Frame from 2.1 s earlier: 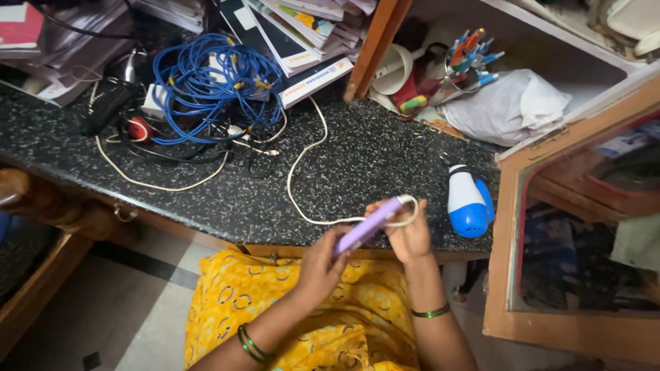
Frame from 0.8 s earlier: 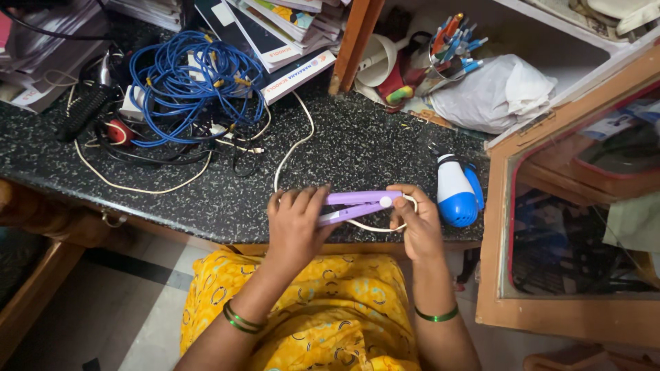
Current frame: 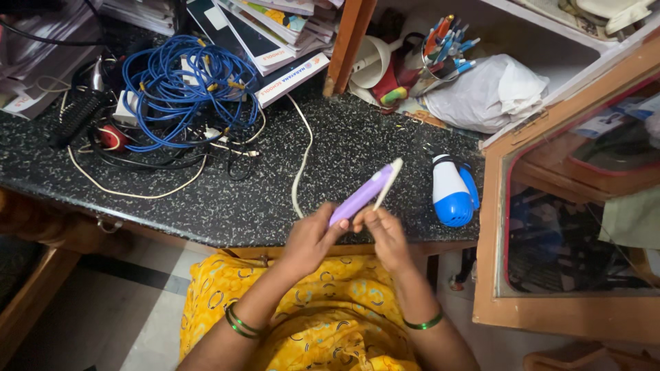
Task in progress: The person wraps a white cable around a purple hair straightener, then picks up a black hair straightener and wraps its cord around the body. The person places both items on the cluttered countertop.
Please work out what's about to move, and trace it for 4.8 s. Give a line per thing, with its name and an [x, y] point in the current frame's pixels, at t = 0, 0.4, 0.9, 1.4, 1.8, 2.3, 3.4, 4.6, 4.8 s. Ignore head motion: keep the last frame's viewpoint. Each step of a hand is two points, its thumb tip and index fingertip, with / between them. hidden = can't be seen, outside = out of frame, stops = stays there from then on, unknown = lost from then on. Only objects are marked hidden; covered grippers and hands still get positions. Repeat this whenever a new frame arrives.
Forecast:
purple hair straightener with white cord: [356, 202] [356, 210] [363, 252] [343, 215] [345, 208] [360, 239] [344, 200] [339, 203] [345, 204]
left hand: [345, 221]/[337, 214] [331, 216]/[344, 240] [346, 255]/[339, 259] [329, 223]/[319, 234] [329, 214]/[329, 232] [338, 238]/[339, 267] [328, 213]/[331, 227] [329, 217]/[312, 225] [328, 216]/[328, 229]
right hand: [371, 213]/[356, 224] [373, 219]/[365, 237] [369, 232]/[369, 230] [375, 210]/[381, 212] [388, 214]/[390, 224] [392, 236]/[375, 227] [370, 214]/[363, 220] [380, 223]/[378, 213] [373, 226]/[364, 231]

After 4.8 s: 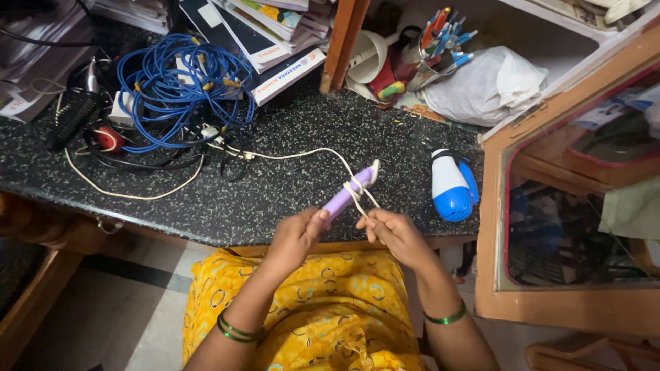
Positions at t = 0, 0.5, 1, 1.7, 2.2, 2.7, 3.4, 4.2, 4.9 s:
purple hair straightener with white cord: [341, 200] [364, 252] [345, 224] [342, 210] [338, 222] [327, 196] [363, 245] [331, 192] [348, 90]
left hand: [324, 213]/[325, 226] [344, 252]/[338, 269] [340, 229]/[323, 237] [329, 222]/[311, 231] [324, 233]/[304, 239] [318, 212]/[298, 218] [337, 252]/[332, 260] [322, 200]/[305, 208] [347, 107]/[337, 93]
right hand: [370, 221]/[361, 227] [364, 231]/[362, 231] [365, 213]/[374, 212] [366, 221]/[361, 200] [412, 190]/[400, 174] [367, 233]/[355, 243] [362, 212]/[359, 215] [349, 213]/[346, 214] [387, 129]/[372, 131]

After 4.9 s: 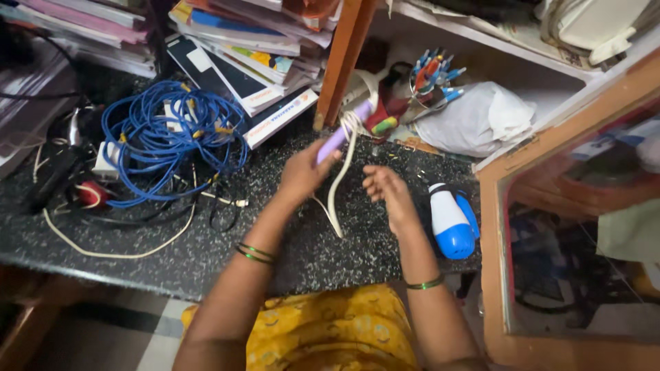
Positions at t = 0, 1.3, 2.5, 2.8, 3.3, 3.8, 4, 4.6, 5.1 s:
purple hair straightener with white cord: [340, 135] [317, 191] [332, 126] [317, 135] [329, 175] [340, 176] [340, 154] [311, 154] [323, 176]
left hand: [340, 153]/[329, 138] [318, 192]/[292, 195] [322, 158]/[314, 132] [307, 162]/[299, 141] [312, 173]/[328, 169] [318, 172]/[343, 158] [326, 164]/[332, 144] [299, 160]/[308, 149] [307, 185]/[321, 169]
right hand: [381, 172]/[366, 172] [322, 184]/[326, 184] [329, 152]/[326, 160] [321, 174]/[325, 169] [347, 154]/[347, 150] [348, 156]/[345, 158] [343, 159]/[344, 151] [325, 167]/[327, 160] [344, 163]/[340, 157]

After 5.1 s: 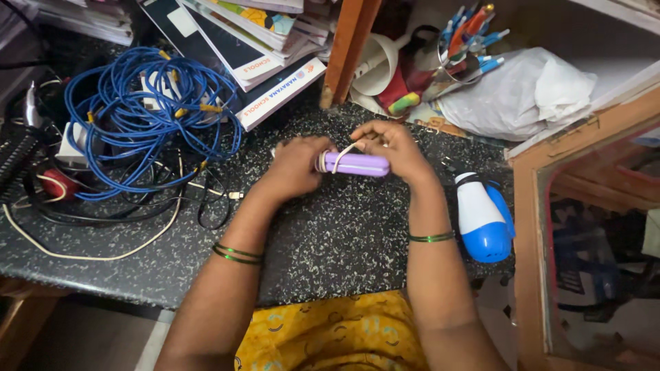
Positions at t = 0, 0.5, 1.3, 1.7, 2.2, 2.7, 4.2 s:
purple hair straightener with white cord: [334, 162] [318, 117] [326, 121] [319, 131] [327, 140] [317, 129] [329, 153]
left hand: [315, 172]/[332, 153] [327, 137]/[327, 115] [325, 132]/[329, 127] [327, 141]/[307, 121] [332, 141]/[322, 123] [315, 125]/[309, 110] [331, 155]/[337, 129]
right hand: [359, 146]/[354, 138] [338, 154]/[340, 145] [336, 147]/[334, 135] [340, 137]/[337, 132] [342, 132]/[350, 123] [339, 142]/[338, 130] [342, 170]/[340, 146]

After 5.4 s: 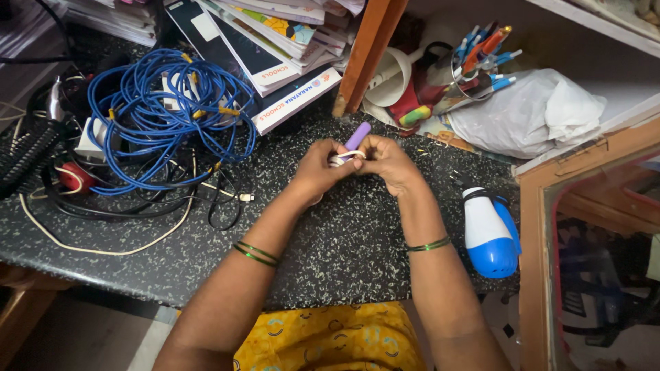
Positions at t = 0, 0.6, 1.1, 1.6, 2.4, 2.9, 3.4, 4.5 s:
purple hair straightener with white cord: [341, 160] [336, 174] [335, 178] [337, 174] [331, 170] [332, 177] [330, 171] [331, 165]
left hand: [358, 164]/[345, 160] [350, 159]/[342, 159] [344, 159]/[342, 155] [345, 163]/[343, 156] [343, 153]/[330, 137] [344, 174]/[332, 136] [339, 143]/[346, 148] [352, 166]/[347, 146]
right hand: [353, 167]/[362, 155] [356, 154]/[351, 156] [352, 156]/[353, 151] [350, 154]/[353, 148] [341, 168]/[344, 153] [341, 165]/[338, 145] [344, 159]/[345, 150] [360, 141]/[365, 131]

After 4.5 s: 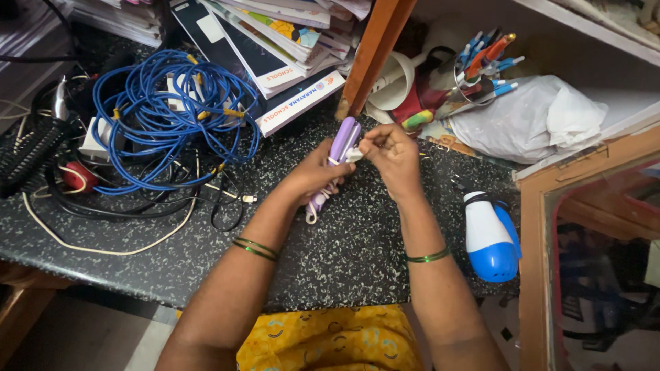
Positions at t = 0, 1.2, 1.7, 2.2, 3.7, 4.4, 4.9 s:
purple hair straightener with white cord: [333, 167] [342, 158] [416, 185] [447, 182] [443, 206] stops
black hair straightener brush with cord: [51, 131] [51, 131] [51, 131] [51, 131] [51, 131] [53, 125] outside
left hand: [354, 169]/[349, 149] [341, 138]/[345, 127] [342, 140]/[351, 139] [347, 140]/[352, 142] [433, 355]/[448, 323] [64, 142]/[8, 139] outside
right hand: [362, 144]/[368, 134] [333, 174]/[360, 117] [405, 192]/[429, 151] [432, 190]/[459, 161] [293, 157]/[298, 150] [296, 159]/[299, 149] [298, 159]/[302, 149]

